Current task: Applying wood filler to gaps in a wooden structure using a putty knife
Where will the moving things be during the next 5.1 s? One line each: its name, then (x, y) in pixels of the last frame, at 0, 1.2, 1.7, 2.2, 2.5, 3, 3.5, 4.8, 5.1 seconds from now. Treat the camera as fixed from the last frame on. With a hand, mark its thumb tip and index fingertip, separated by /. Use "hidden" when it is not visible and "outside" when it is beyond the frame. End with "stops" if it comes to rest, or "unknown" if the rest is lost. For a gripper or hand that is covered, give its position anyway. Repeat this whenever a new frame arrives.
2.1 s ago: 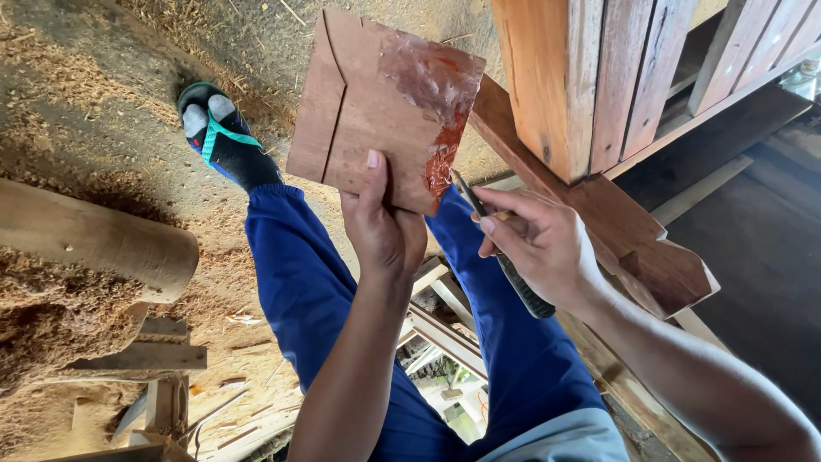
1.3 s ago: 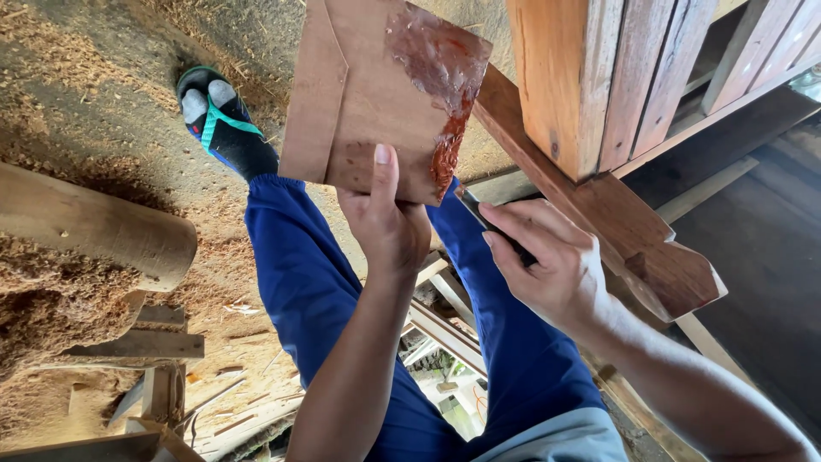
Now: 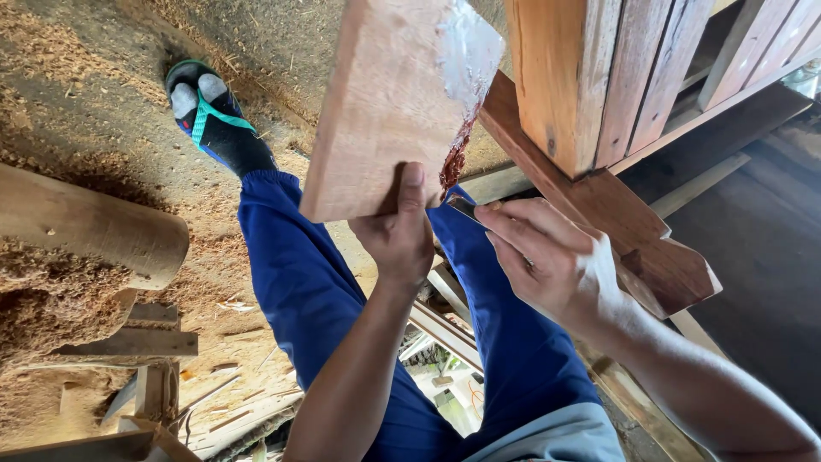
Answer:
plywood board with red filler: (398, 103) (343, 93) (343, 91) (349, 90) (354, 92) (354, 94) (368, 89) (411, 95) (408, 84)
narrow putty knife with dark handle: (507, 241) (647, 224) (646, 224) (670, 162) (673, 157) (670, 153) (712, 151) (517, 237) (532, 236)
left hand: (422, 169)/(370, 151) (369, 143)/(332, 137) (370, 141)/(334, 136) (374, 139)/(336, 128) (377, 142)/(338, 126) (377, 144)/(340, 131) (384, 145)/(351, 134) (398, 131)/(381, 120) (402, 129)/(375, 113)
right hand: (488, 225)/(475, 221) (619, 216)/(607, 192) (614, 217)/(597, 198) (654, 170)/(599, 180) (651, 168)/(602, 180) (659, 165)/(600, 177) (696, 159)/(630, 173) (487, 222)/(480, 204) (512, 222)/(502, 209)

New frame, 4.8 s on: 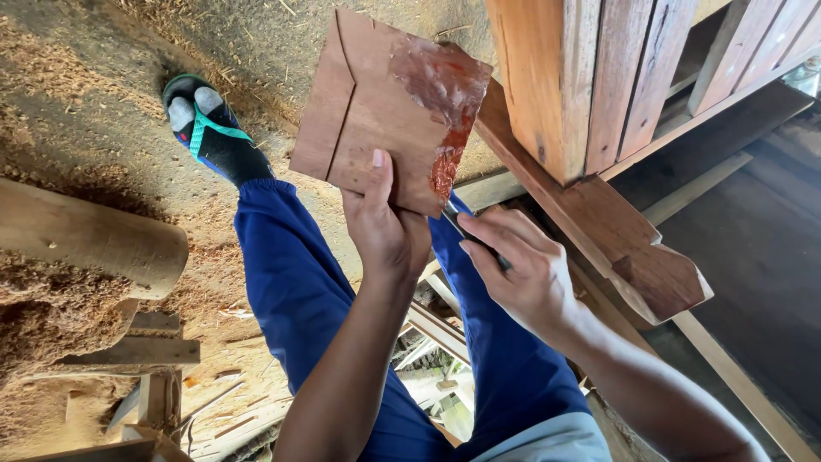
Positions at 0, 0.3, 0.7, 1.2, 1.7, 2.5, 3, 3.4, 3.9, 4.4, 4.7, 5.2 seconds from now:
plywood board with red filler: (390, 113) (386, 104) (389, 104) (393, 107) (382, 99) (315, 85) (292, 77) (297, 74) (293, 84) (305, 93) (310, 96) (312, 98)
narrow putty knife with dark handle: (494, 254) (507, 254) (505, 244) (497, 241) (498, 231) (597, 219) (631, 244) (624, 241) (625, 228) (652, 165) (646, 164) (657, 159)
left hand: (377, 149)/(362, 138) (379, 148)/(354, 131) (393, 161)/(359, 143) (378, 146)/(365, 133) (397, 166)/(359, 148) (334, 142)/(298, 140) (321, 132)/(279, 121) (324, 129)/(285, 120) (321, 134)/(283, 126) (330, 139)/(294, 126) (335, 143)/(302, 127) (335, 143)/(300, 130)
right hand: (465, 239)/(457, 222) (487, 240)/(478, 228) (486, 225)/(474, 215) (470, 223)/(462, 212) (487, 211)/(468, 207) (574, 213)/(563, 182) (605, 234)/(592, 205) (594, 229)/(582, 204) (595, 221)/(578, 205) (639, 176)/(580, 184) (626, 170)/(571, 185) (632, 167)/(581, 181)

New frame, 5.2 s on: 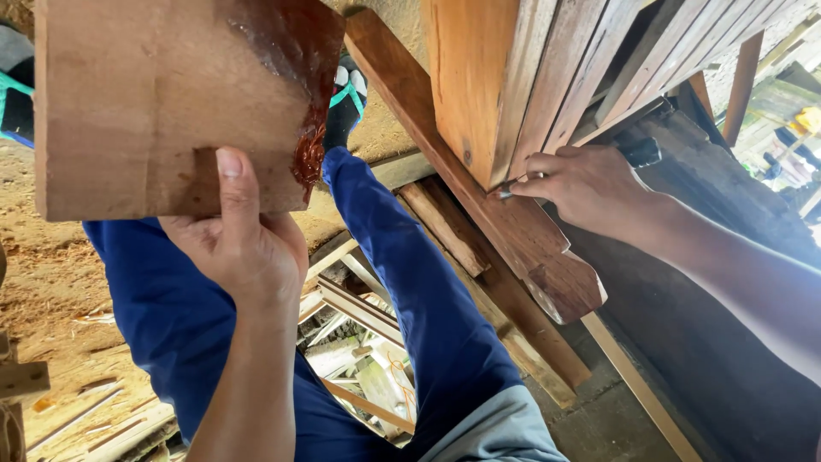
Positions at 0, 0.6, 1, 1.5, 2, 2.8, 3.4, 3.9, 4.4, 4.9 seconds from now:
plywood board with red filler: (183, 99) (204, 91) (270, 87) (299, 97) (257, 233) outside outside (148, 11) (201, 52) (270, 159)
narrow putty knife with dark handle: (577, 171) (624, 168) (499, 262) (430, 271) (628, 329) (576, 233) (562, 231) (579, 233) (586, 156) (624, 143)
left hand: (227, 164)/(168, 146) (243, 159)/(182, 137) (286, 157)/(238, 137) (326, 176)/(259, 153) (315, 291)/(245, 276) (194, 77)/(168, 19) (146, 20)/(14, 54) (154, 69)/(44, 87) (233, 161)/(166, 104) (303, 250)/(246, 218)
right hand: (555, 176)/(508, 187) (607, 175)/(547, 170) (470, 262)/(471, 227) (403, 264)/(389, 240) (614, 300)/(592, 268) (552, 218)/(539, 189) (536, 220)/(529, 190) (547, 214)/(528, 206) (570, 168)/(526, 170) (611, 157)/(549, 165)

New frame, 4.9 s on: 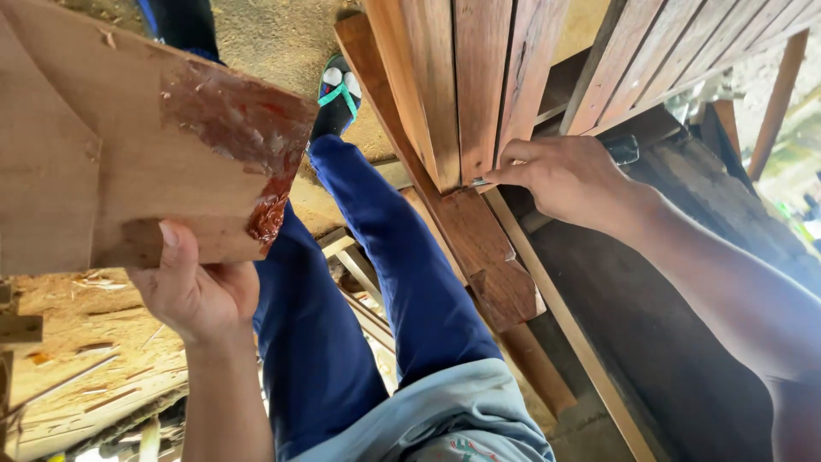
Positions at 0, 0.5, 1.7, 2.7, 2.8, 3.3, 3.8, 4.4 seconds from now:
plywood board with red filler: (141, 144) (199, 260) (343, 302) (363, 323) (362, 326) (385, 327) (378, 361) (383, 370)
narrow putty knife with dark handle: (558, 164) (521, 180) (566, 197) (515, 163) (545, 157) (586, 210) (533, 374) (531, 383)
left hand: (173, 232)/(111, 195) (202, 307)/(180, 269) (365, 330)/(357, 311) (395, 343)/(379, 315) (401, 342)/(386, 315) (424, 341)/(404, 321) (418, 374)/(385, 364) (422, 386)/(392, 362)
right hand: (545, 177)/(486, 180) (491, 194)/(472, 206) (553, 207)/(527, 205) (498, 181)/(470, 196) (513, 187)/(485, 193) (560, 219)/(541, 216) (517, 367)/(499, 376) (511, 381)/(491, 380)

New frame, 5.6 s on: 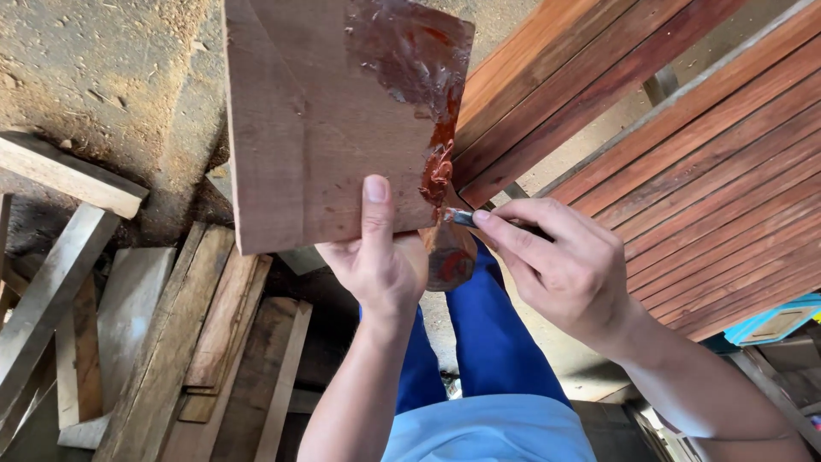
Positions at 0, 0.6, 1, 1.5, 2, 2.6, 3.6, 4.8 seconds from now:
plywood board with red filler: (343, 122) (290, 128) (295, 140) (291, 148) (287, 155) (286, 162) (310, 133) (374, 119)
narrow putty knife with dark handle: (520, 230) (539, 214) (514, 128) (498, 123) (497, 126) (475, 189) (509, 224) (574, 225)
left hand: (373, 178)/(327, 160) (350, 197)/(290, 194) (344, 206)/(292, 188) (342, 210)/(285, 189) (336, 213)/(284, 192) (321, 220)/(271, 196) (357, 195)/(304, 176) (428, 185)/(361, 170)
right hand: (488, 231)/(479, 220) (527, 206)/(504, 190) (493, 142)/(464, 152) (463, 140)/(455, 153) (458, 154)/(482, 168) (463, 186)/(450, 169) (487, 226)/(477, 203) (547, 224)/(543, 199)

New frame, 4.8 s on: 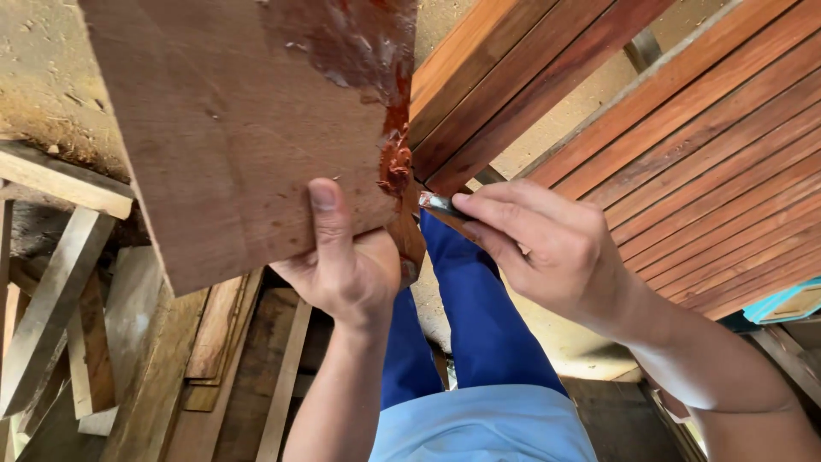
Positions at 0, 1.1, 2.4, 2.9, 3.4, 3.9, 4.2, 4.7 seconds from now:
plywood board with red filler: (250, 122) (174, 176) (172, 187) (177, 174) (189, 151) (220, 144) (227, 142) (257, 137)
narrow putty knife with dark handle: (494, 226) (500, 128) (489, 147) (449, 195) (454, 187) (408, 200) (421, 196) (436, 198)
left hand: (324, 191)/(247, 179) (195, 240)/(152, 208) (201, 249)/(151, 224) (216, 235)/(167, 210) (232, 216)/(191, 184) (261, 218)/(209, 196) (257, 214)/(201, 186) (259, 209)/(233, 170)
right hand: (466, 226)/(458, 199) (475, 140)/(442, 149) (439, 157)/(444, 156) (428, 190)/(428, 170) (428, 189)/(420, 164) (393, 191)/(370, 180) (419, 185)/(389, 173) (421, 184)/(403, 174)

